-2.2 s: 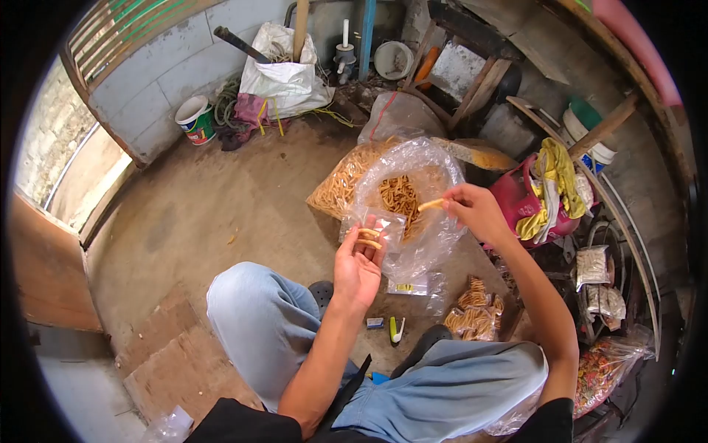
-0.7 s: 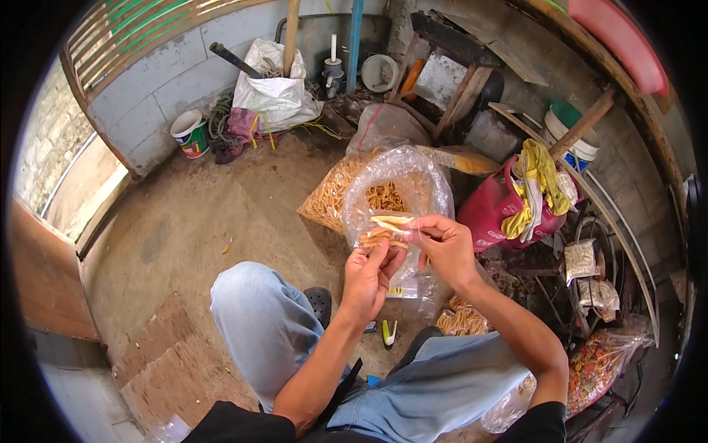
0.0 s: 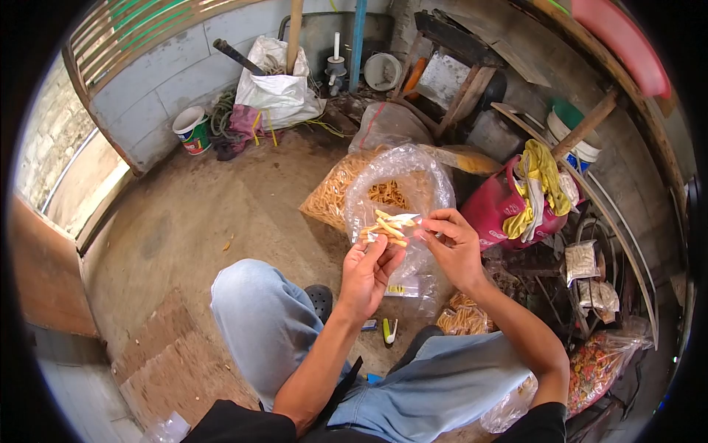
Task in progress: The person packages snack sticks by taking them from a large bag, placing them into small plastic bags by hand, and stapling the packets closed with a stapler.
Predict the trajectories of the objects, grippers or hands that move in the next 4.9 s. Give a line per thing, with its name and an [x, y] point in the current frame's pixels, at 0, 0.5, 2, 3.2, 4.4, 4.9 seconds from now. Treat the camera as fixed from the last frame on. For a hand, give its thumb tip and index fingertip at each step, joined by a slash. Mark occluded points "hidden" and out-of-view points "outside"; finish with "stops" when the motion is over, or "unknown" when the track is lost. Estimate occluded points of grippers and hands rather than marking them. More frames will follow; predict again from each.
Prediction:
small clear plastic snack bag: [388, 228] [389, 231] [377, 243] [374, 241] [376, 233] [381, 238]
few yellow snack sticks: hidden hidden hidden hidden [406, 189] [421, 240]
left hand: [380, 237]/[389, 230] [381, 238]/[391, 235] [371, 236]/[381, 231] [361, 230]/[374, 228] [354, 226]/[370, 218] [356, 230]/[374, 220]
right hand: [418, 235]/[418, 221] [419, 243]/[412, 227] [410, 253]/[401, 240] [393, 235]/[392, 232] [414, 193]/[414, 190] [440, 247]/[437, 236]

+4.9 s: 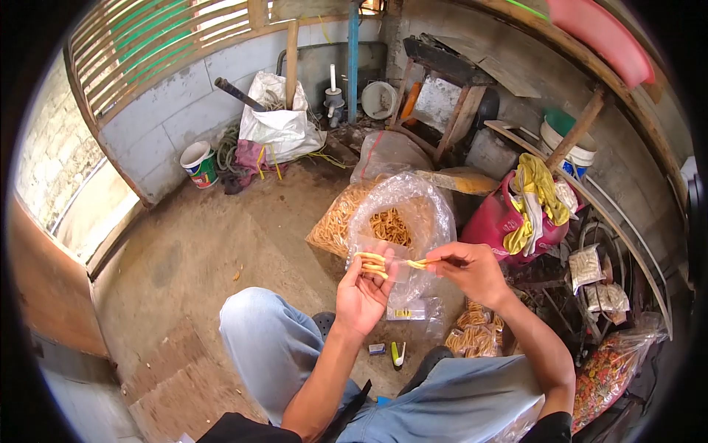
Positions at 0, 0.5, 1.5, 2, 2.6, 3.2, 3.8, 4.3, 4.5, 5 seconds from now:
small clear plastic snack bag: [378, 264] [391, 262] [392, 266] [369, 262] [348, 259] [348, 257] [366, 261] [375, 265] stops
few yellow snack sticks: [414, 264] [397, 260] hidden hidden hidden hidden hidden hidden hidden hidden
single yellow snack stick: hidden hidden hidden hidden hidden [393, 241] [405, 256] [402, 264] [397, 261] hidden
left hand: [355, 258]/[370, 248] [375, 265]/[396, 258] [385, 268]/[403, 265] [357, 256]/[370, 251] [334, 252]/[343, 246] [335, 251]/[343, 245] [350, 255]/[363, 245] [361, 262]/[372, 248] [372, 268]/[380, 251] [370, 266]/[378, 252]
right hand: [432, 268]/[429, 258] [419, 264]/[420, 255] [409, 266]/[408, 254] [413, 262]/[405, 243] [404, 256]/[401, 256] [401, 242]/[403, 241] [418, 263]/[414, 265] [416, 273]/[412, 271] [411, 269]/[405, 260] [402, 269]/[399, 258]

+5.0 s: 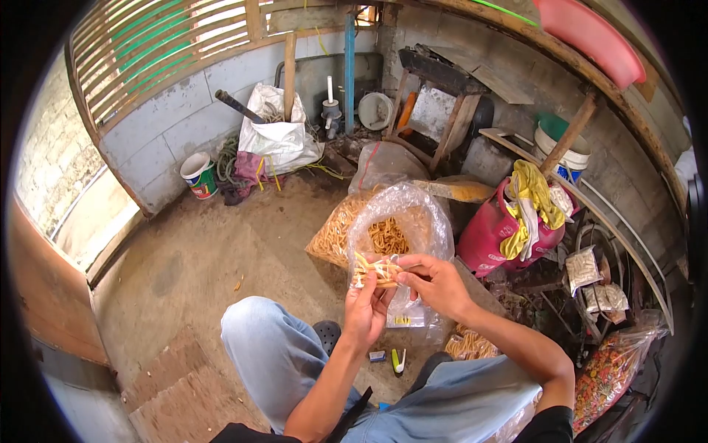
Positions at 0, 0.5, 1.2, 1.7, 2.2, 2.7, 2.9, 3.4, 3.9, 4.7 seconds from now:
small clear plastic snack bag: [377, 270] [377, 270] [380, 272] [379, 274] [385, 275] [386, 279] [378, 285] [353, 289] [352, 282] [352, 281]
left hand: [369, 273]/[377, 260] [374, 274]/[382, 265] [362, 269]/[380, 260] [357, 269]/[375, 261] [365, 269]/[383, 264] [366, 271]/[382, 265] [358, 270]/[370, 265] [338, 279]/[353, 271] stops
right hand: [401, 275]/[397, 265] [399, 272]/[396, 266] [403, 273]/[399, 261] [402, 279]/[400, 269] [405, 273]/[409, 261] [395, 283]/[397, 268] [399, 282]/[398, 271] [418, 256]/[415, 252] [399, 260]/[400, 250] [398, 269]/[397, 270]

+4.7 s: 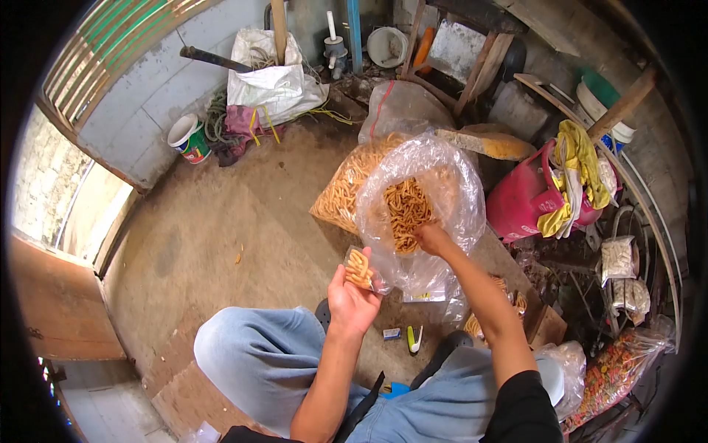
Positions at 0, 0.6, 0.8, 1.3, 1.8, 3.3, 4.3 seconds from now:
small clear plastic snack bag: [361, 269] [360, 266] [366, 262] [390, 267] [392, 273] [412, 296] [408, 298]
pair of yellow snack sticks: hidden hidden [424, 216] [470, 272] [445, 292] hidden hidden
left hand: [344, 265]/[362, 250] [339, 264]/[359, 253] [344, 264]/[361, 253] [366, 271]/[385, 261] [367, 278]/[390, 259] [401, 304]/[401, 265] [408, 300]/[416, 282]
right hand: [418, 238]/[416, 238] [419, 237]/[417, 237] [431, 222]/[430, 218] [493, 280]/[491, 268] [470, 301]/[470, 286] [447, 290]/[438, 278] [436, 305]/[430, 293]

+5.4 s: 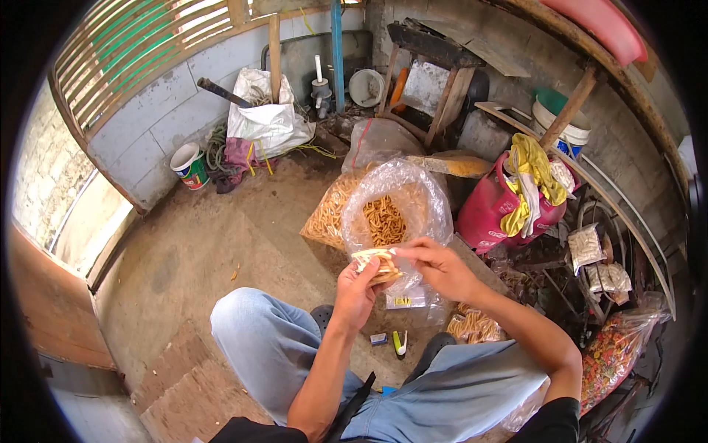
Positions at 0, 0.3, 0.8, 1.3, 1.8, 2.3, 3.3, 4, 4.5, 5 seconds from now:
small clear plastic snack bag: [378, 266] [362, 253] [339, 248] [337, 252] [347, 253] [366, 252] [392, 267] [384, 264] [401, 271] [402, 284]
long yellow snack sticks: hidden hidden hidden hidden hidden [408, 206] [420, 256] hidden hidden hidden
left hand: [375, 260]/[385, 254] [354, 252]/[364, 247] [343, 252]/[344, 241] [339, 252]/[341, 244] [337, 249]/[346, 244] [344, 246]/[363, 239] [368, 256]/[393, 247] [387, 266]/[388, 249] [391, 270]/[398, 253] [397, 273]/[404, 260]
right hand: [415, 265]/[395, 251] [436, 233]/[426, 222] [414, 227]/[411, 224] [386, 252]/[383, 249] [380, 255]/[375, 252] [417, 202]/[417, 196] [442, 250]/[439, 245] [411, 261]/[408, 253] [412, 267]/[409, 253] [418, 264]/[418, 263]

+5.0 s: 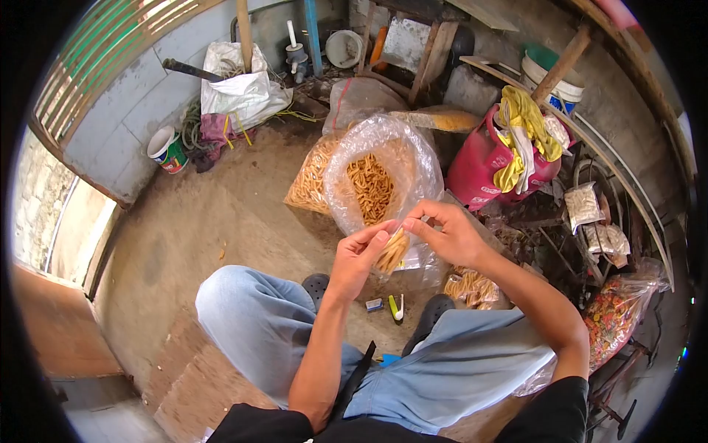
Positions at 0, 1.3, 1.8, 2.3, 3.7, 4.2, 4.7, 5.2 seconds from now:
small clear plastic snack bag: [392, 248] [393, 251] [412, 236] [433, 207] [407, 207] stops
left hand: [385, 236]/[391, 221] [405, 261]/[403, 246] [414, 233]/[413, 222] [434, 218]/[436, 203] [417, 180]/[423, 180] [415, 173]/[423, 173] [420, 178]/[424, 169] [420, 206]/[423, 196]
right hand: [407, 225]/[407, 224] [414, 243]/[411, 237] [425, 212]/[420, 216] [455, 192]/[448, 189] [422, 195]/[421, 186] [421, 184]/[413, 184] [426, 190]/[427, 183] [426, 187]/[429, 184]

